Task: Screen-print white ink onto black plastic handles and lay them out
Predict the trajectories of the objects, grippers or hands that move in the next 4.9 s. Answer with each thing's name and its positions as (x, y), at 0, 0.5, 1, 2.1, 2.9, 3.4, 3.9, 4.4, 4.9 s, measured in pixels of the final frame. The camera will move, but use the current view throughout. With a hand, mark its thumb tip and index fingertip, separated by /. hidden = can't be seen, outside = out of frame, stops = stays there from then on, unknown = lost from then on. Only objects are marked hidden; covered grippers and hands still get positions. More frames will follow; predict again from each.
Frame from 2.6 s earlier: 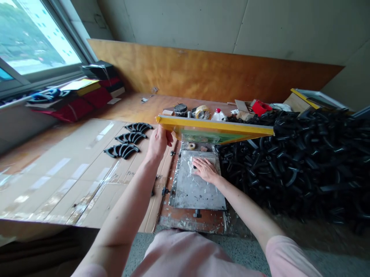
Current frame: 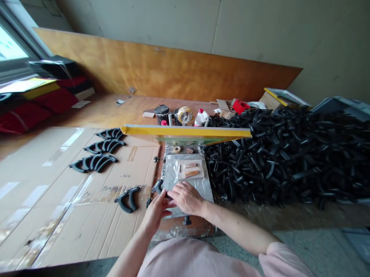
yellow-edged screen printing frame: (186, 136) (186, 136) (186, 136) (191, 136) (188, 174) (185, 183) (185, 183) (186, 181) (192, 137)
small squeegee: hidden hidden hidden hidden (181, 140) (180, 156) (181, 165) (183, 143) hidden
curved black plastic handle: (161, 189) (116, 209) hidden hidden (114, 211) stops
curved black plastic handle: hidden hidden (221, 168) (184, 168) hidden hidden hidden hidden (187, 168)
left hand: (165, 190)/(170, 195) (122, 210)/(120, 221) unknown
right hand: (175, 193)/(175, 190) (214, 172)/(214, 167) (222, 170)/(219, 166) (187, 171)/(184, 170) (215, 152)/(211, 152) (187, 159)/(185, 158) (190, 164)/(187, 166) (188, 142)/(186, 134) (192, 170)/(191, 163)

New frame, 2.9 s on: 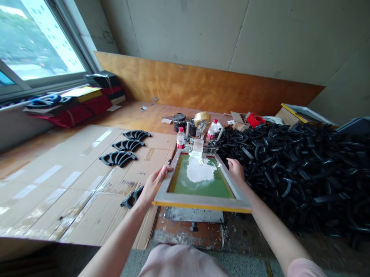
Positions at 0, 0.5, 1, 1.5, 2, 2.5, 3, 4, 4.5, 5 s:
yellow-edged screen printing frame: (200, 178) (195, 188) (196, 188) (199, 184) (209, 143) (207, 142) (207, 142) (200, 182) (196, 188) (196, 188)
small squeegee: (198, 145) (195, 160) (194, 168) (198, 148) hidden hidden hidden (198, 147) (195, 158) (196, 168)
curved black plastic handle: hidden hidden hidden hidden (199, 174) (130, 213) (127, 212) (120, 212) stops
left hand: (168, 168)/(174, 169) (172, 190)/(172, 185) (172, 189)/(172, 185) (170, 179)/(172, 177) (169, 147)/(175, 149) (138, 210)/(144, 214) unknown
right hand: (227, 161)/(223, 161) (199, 164)/(197, 164) (201, 169)/(199, 171) (202, 149)/(201, 140) (203, 176)/(203, 169) (218, 182)/(215, 184) (222, 173)/(220, 170) (215, 167)/(215, 164) (196, 162)/(196, 159) (199, 170)/(198, 171)

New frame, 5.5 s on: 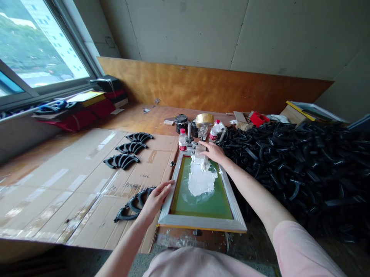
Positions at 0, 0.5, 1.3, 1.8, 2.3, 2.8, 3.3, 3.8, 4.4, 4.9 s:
yellow-edged screen printing frame: (201, 189) (211, 146) (215, 145) stops
small squeegee: (200, 151) hidden hidden hidden hidden (200, 140) (200, 140) hidden hidden hidden
curved black plastic handle: hidden hidden (148, 193) (144, 197) (143, 195) (118, 180) stops
curved black plastic handle: (142, 200) (142, 200) (142, 200) (137, 204) (135, 199) (111, 180) stops
curved black plastic handle: (134, 206) (134, 206) (134, 206) (134, 206) (128, 203) (106, 181) stops
curved black plastic handle: (125, 216) (125, 216) (125, 216) (125, 216) (117, 210) (97, 182) stops
curved black plastic handle: hidden (201, 176) (116, 234) (112, 222) (109, 219) (90, 187) stops
left hand: (170, 185)/(174, 181) (166, 144)/(174, 148) (117, 228)/(126, 235) (119, 218)/(120, 227) (135, 210)/(134, 208) (109, 192)/(109, 186) (114, 195)/(111, 190) (162, 196)/(162, 187) (170, 173)/(168, 167) (170, 151)/(170, 150)
right hand: (203, 152)/(202, 142) (207, 179)/(205, 172) (145, 208)/(147, 203) (137, 217)/(141, 207) (134, 205)/(137, 209) (103, 190)/(106, 194) (135, 208)/(134, 206) (258, 178)/(253, 180) (200, 179)/(199, 177) (202, 179)/(196, 176)

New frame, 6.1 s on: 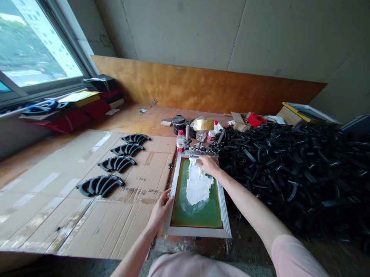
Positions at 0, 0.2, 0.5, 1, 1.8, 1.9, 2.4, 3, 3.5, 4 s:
yellow-edged screen printing frame: (198, 194) (198, 194) (198, 194) (197, 194) (207, 169) (210, 150) (203, 147) (203, 147) (206, 154) (198, 193)
small squeegee: (199, 162) (200, 164) (196, 164) (200, 177) (202, 146) (202, 146) (202, 146) (202, 146) (202, 146) (200, 157)
curved black plastic handle: hidden hidden hidden hidden hidden (201, 178) (168, 194) (143, 206) stops
curved black plastic handle: hidden hidden hidden hidden hidden hidden hidden (212, 177) (199, 178) hidden
left hand: (173, 196)/(173, 190) (173, 196)/(173, 190) (173, 196)/(173, 190) (173, 196)/(173, 190) (162, 160)/(172, 161) (162, 148)/(173, 153) (170, 195)/(170, 206) (160, 172)/(160, 175) (166, 152)/(173, 157) (173, 195)/(172, 188)
right hand: (201, 165)/(201, 163) (203, 167)/(203, 166) (199, 168)/(198, 167) (204, 178)/(202, 181) (223, 156)/(222, 155) (215, 170)/(215, 165) (205, 196)/(203, 194) (217, 181)/(211, 173) (206, 181)/(201, 177) (202, 161)/(202, 151)

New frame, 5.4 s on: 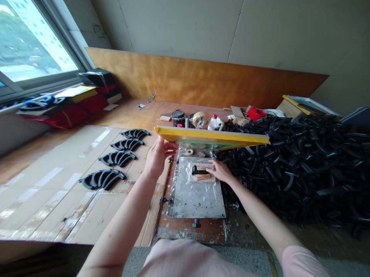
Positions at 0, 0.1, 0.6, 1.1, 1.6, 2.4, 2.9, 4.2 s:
yellow-edged screen printing frame: (208, 140) (208, 140) (204, 139) (204, 139) (204, 165) (197, 185) (198, 184) (203, 138)
small squeegee: hidden hidden hidden hidden (200, 141) (202, 169) (197, 158) hidden
curved black plastic handle: (199, 171) (200, 171) (148, 192) (137, 204) stops
curved black plastic handle: hidden hidden hidden (206, 171) hidden hidden hidden (175, 188)
left hand: (162, 138)/(171, 140) (165, 144)/(173, 144) (154, 193)/(154, 199) unknown
right hand: (212, 167)/(211, 161) (207, 172)/(206, 165) (222, 186)/(221, 184) (211, 176)/(208, 172) (215, 166)/(212, 166) (204, 170)/(202, 172) (198, 163)/(195, 156) (191, 197)/(186, 195)

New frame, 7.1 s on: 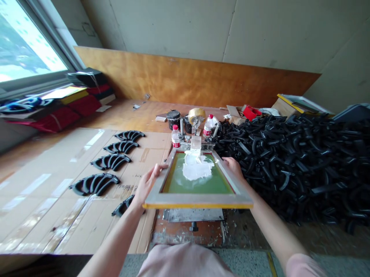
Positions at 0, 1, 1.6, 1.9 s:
yellow-edged screen printing frame: (197, 177) (193, 187) (199, 164) (202, 142)
small squeegee: (196, 143) (191, 172) (192, 141) hidden
left hand: (162, 169)/(168, 169) (169, 190)/(168, 184) (157, 157)/(166, 156) (166, 157)/(172, 156)
right hand: (222, 159)/(219, 158) (197, 172)/(195, 175) (217, 148)/(215, 147) (201, 175)/(200, 171)

